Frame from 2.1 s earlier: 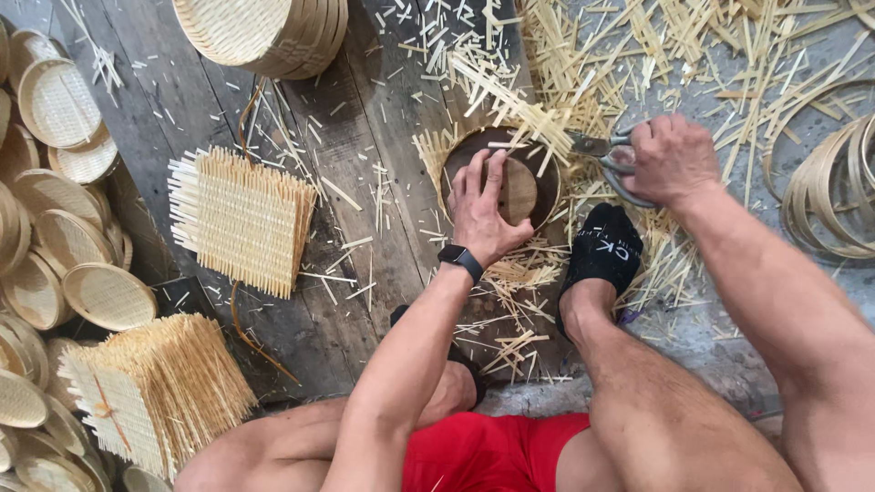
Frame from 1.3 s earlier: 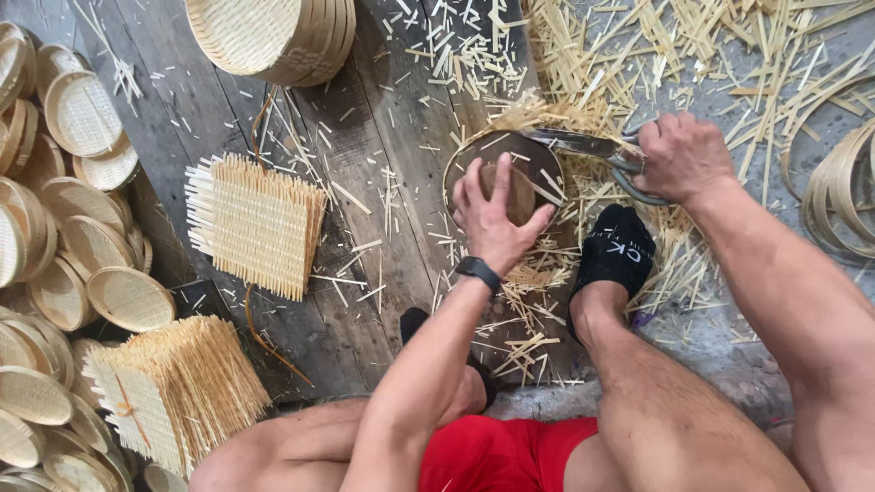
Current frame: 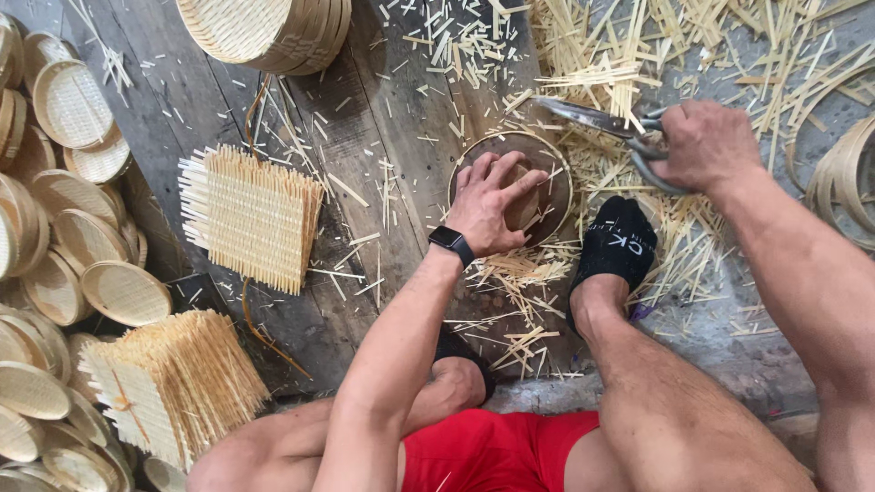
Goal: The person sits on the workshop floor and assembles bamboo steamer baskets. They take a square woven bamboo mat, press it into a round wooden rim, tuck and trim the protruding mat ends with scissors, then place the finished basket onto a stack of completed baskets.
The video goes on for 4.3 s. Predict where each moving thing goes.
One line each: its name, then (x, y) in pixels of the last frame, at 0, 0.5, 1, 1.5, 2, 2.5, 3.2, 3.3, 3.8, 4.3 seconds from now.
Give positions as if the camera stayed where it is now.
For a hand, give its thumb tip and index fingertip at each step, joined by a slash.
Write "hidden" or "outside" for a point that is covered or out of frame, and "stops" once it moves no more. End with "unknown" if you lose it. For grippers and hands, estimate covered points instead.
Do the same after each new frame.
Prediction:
large metal scissors: (626, 131) (605, 155) (679, 98) stops
round dark wooden mold: (511, 190) (507, 197) (516, 198) (523, 195) (519, 197) (514, 185) (545, 193) (546, 199) (533, 197) (581, 234)
round woven bamboo basket: (511, 190) (507, 197) (516, 199) (523, 195) (519, 197) (513, 184) (540, 171) (542, 172) (506, 172) (447, 163)
left hand: (518, 236)/(543, 177) (505, 239)/(551, 193) (499, 143)/(489, 141) (505, 130)/(493, 121) (472, 191)/(468, 190) (494, 220)/(493, 217) (529, 201)/(509, 151) (533, 194)/(525, 153) (475, 195)/(471, 165) (471, 174)/(444, 144)
right hand: (634, 149)/(677, 136) (641, 159)/(654, 151) (627, 165)/(654, 139) (575, 176)/(584, 173) (579, 188)/(579, 191) (565, 197)/(561, 205) (511, 218)/(554, 183) (505, 226)/(548, 184) (541, 227)/(559, 170) (630, 224)/(597, 204)

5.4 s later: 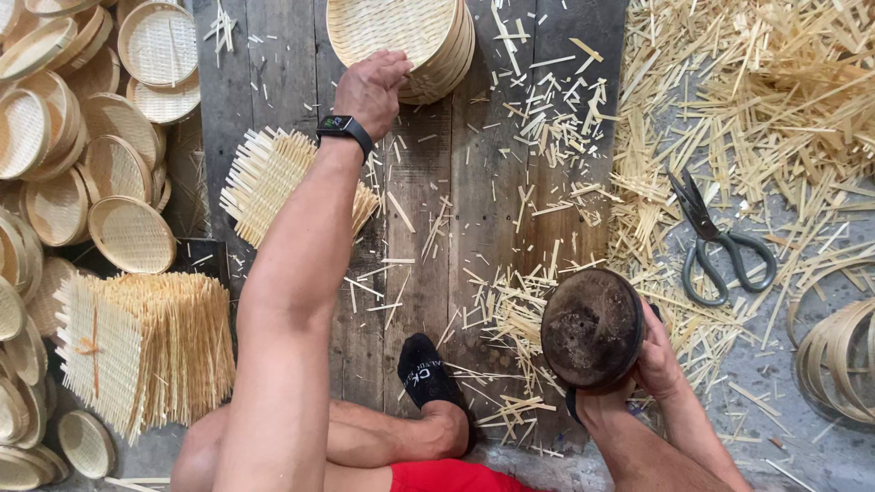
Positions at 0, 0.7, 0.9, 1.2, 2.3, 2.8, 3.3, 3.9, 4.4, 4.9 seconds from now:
round dark wooden mold: (593, 328) (555, 242) (575, 252) (537, 237) (551, 273) hidden hidden hidden hidden hidden
woven bamboo mat: (280, 184) (280, 184) (301, 190) (300, 188) (488, 228) (542, 243) (530, 245) (522, 246) (530, 242) (545, 285)
left hand: (399, 76)/(410, 62) (388, 162)/(364, 118) (337, 222)/(319, 205) (335, 245)/(305, 220) (476, 290)/(493, 272) (490, 262)/(475, 233) (478, 253)/(453, 218) (506, 320)/(539, 276) (514, 313)/(542, 265) (554, 269)/(549, 204)
right hand: (630, 335)/(619, 289) (588, 258)/(585, 242) (635, 270)/(617, 273) (584, 278)/(572, 283) (624, 267)/(601, 258) (583, 253)/(595, 243) (576, 260)/(596, 254) (725, 293)/(734, 289) outside outside

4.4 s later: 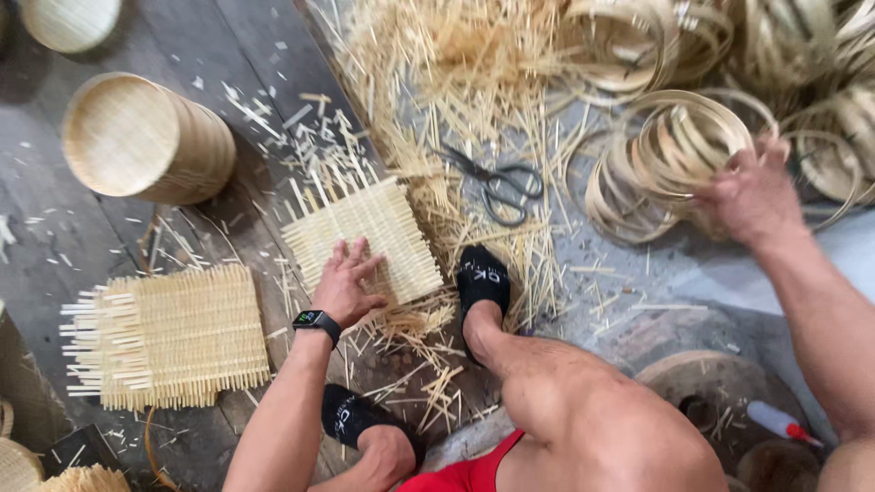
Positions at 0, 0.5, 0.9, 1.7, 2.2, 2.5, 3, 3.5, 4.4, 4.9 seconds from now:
thin bamboo rim ring: (718, 144) (816, 83) (841, 62) outside (456, 410) (444, 375) (324, 240) (357, 267) (363, 276) (361, 222)
left hand: (383, 305)/(382, 255) (338, 238)/(304, 195) (332, 261)/(302, 214) (355, 286)/(337, 237) (313, 232)/(400, 262) (218, 252)/(317, 324) (157, 243)/(200, 235) (263, 203)/(261, 238) (290, 217)/(284, 250) (304, 244)/(300, 235)
right hand: (705, 202)/(709, 192) (737, 125)/(754, 112) (791, 89)/(794, 97) outside (402, 350)/(382, 344) (313, 327)/(342, 318) (405, 139)/(371, 146) (366, 174)/(408, 201) (356, 186)/(399, 206) (407, 192)/(412, 188)

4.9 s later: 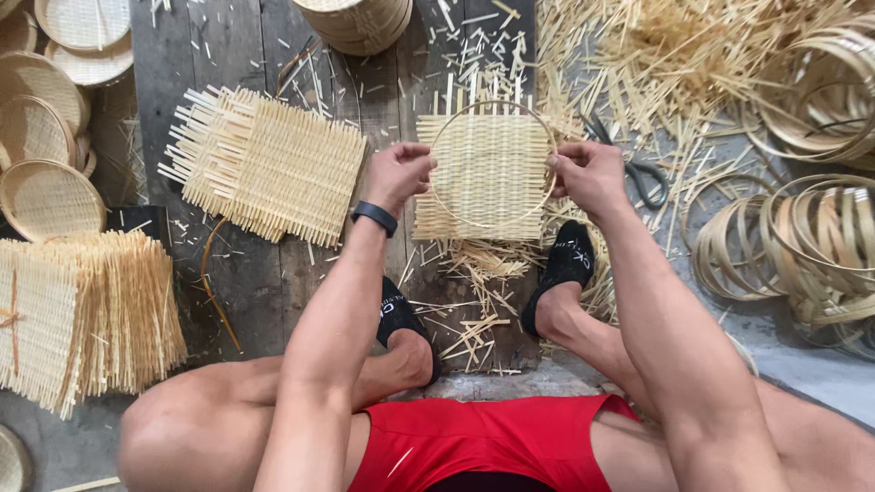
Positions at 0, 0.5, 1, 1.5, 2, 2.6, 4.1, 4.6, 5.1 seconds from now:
large metal scissors: (626, 167) (626, 167) (626, 167) (626, 167) (626, 167) (626, 167) (609, 192) (637, 221) (557, 220)
woven bamboo mat: (483, 174) (483, 174) (483, 174) (483, 174) (489, 183) (486, 175) (489, 182) (502, 187) (497, 188)
thin bamboo rim ring: (491, 164) (481, 183) (479, 180) (484, 182) (486, 185) (487, 189) (485, 192) (494, 194) (493, 196)
left hand: (432, 158)/(429, 148) (431, 185)/(423, 176) (428, 186)/(421, 177) (434, 174)/(428, 176) (475, 138)/(471, 124) (481, 139)/(483, 139) (523, 200)/(478, 152) (507, 238)/(509, 170) (512, 230)/(508, 171)
right hand: (549, 158)/(552, 156) (534, 180)/(540, 168) (531, 173)/(537, 166) (534, 177)/(541, 171) (480, 239)/(480, 175) (490, 161)/(494, 136) (608, 230)/(624, 211) (628, 217)/(604, 228) (537, 227)/(541, 247)

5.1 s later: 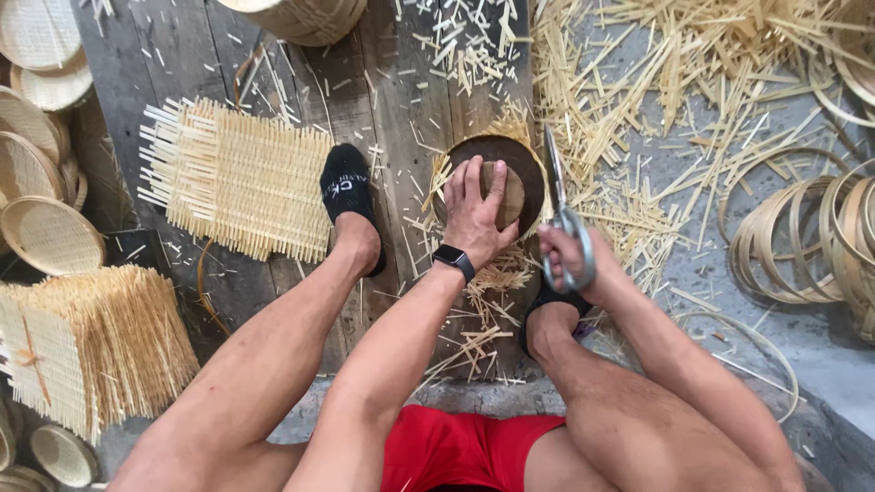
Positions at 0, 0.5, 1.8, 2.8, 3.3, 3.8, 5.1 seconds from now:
large metal scissors: (563, 219) (580, 209) (590, 176) (569, 176) (563, 179) (573, 181) (574, 183)
round dark wooden mold: (489, 189) (496, 190) (490, 189) (497, 204) stops
woven bamboo mat: (489, 186) (496, 190) (490, 189) (495, 204) stops
thin bamboo rim ring: (489, 189) (496, 190) (490, 189) (497, 204) stops
left hand: (515, 224)/(504, 160) (533, 228)/(505, 169) (523, 224)/(492, 168) (506, 242)/(512, 172) (511, 237)/(515, 173) (492, 251)/(524, 191) (498, 259)/(527, 191)
right hand: (540, 225)/(546, 247) (584, 235)/(623, 217) (605, 189)/(637, 180) (584, 191)/(616, 169) (586, 185)/(613, 173) (599, 180)/(618, 183) (603, 186)/(625, 186)

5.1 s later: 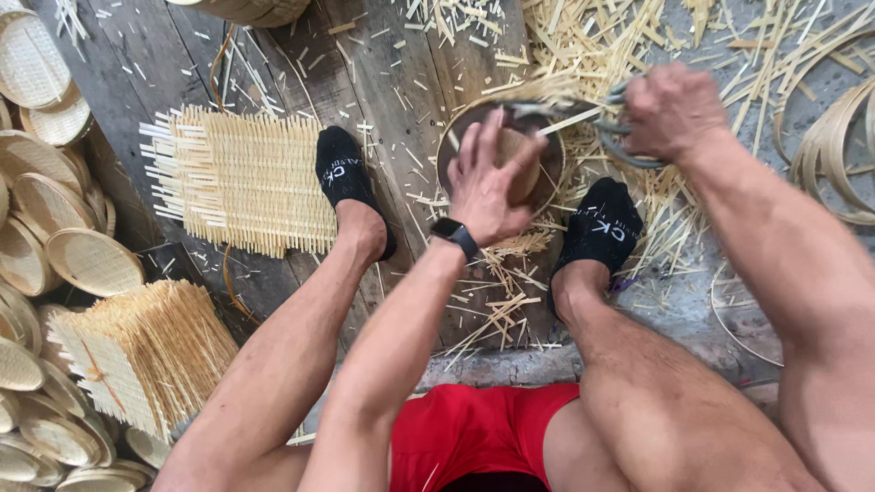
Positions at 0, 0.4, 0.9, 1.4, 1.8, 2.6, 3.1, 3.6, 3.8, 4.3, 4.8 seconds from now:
large metal scissors: (591, 115) (591, 116) (590, 113) (706, 49) stops
round dark wooden mold: (502, 160) (500, 161) (497, 166) (501, 166) (516, 169) (510, 156) (495, 146) (573, 151) (620, 165) (581, 188) (599, 167)
woven bamboo mat: (502, 160) (500, 161) (497, 166) (501, 166) (516, 169) (510, 157) (495, 146) (483, 141) (456, 141) (447, 137) outside
thin bamboo rim ring: (502, 160) (500, 161) (497, 166) (501, 166) (516, 169) (510, 157) (495, 146) (483, 141) (456, 141) (447, 137) outside
left hand: (515, 216)/(536, 134) (520, 212)/(531, 134) (496, 217)/(541, 153) (469, 109)/(456, 101) (511, 106)/(499, 104) (460, 179)/(463, 175) (465, 185)/(462, 178) (419, 120)/(436, 155) (389, 107)/(412, 126) (490, 188)/(493, 163) outside
right hand: (629, 111)/(657, 106) (621, 114)/(652, 108) (625, 121)/(644, 112) (656, 103)/(679, 75) (559, 144)/(568, 146) (564, 159)/(558, 157) (556, 160)/(569, 148) (593, 168)/(585, 119) (693, 178)/(625, 140) (636, 193)/(594, 182) (668, 164)/(592, 144)

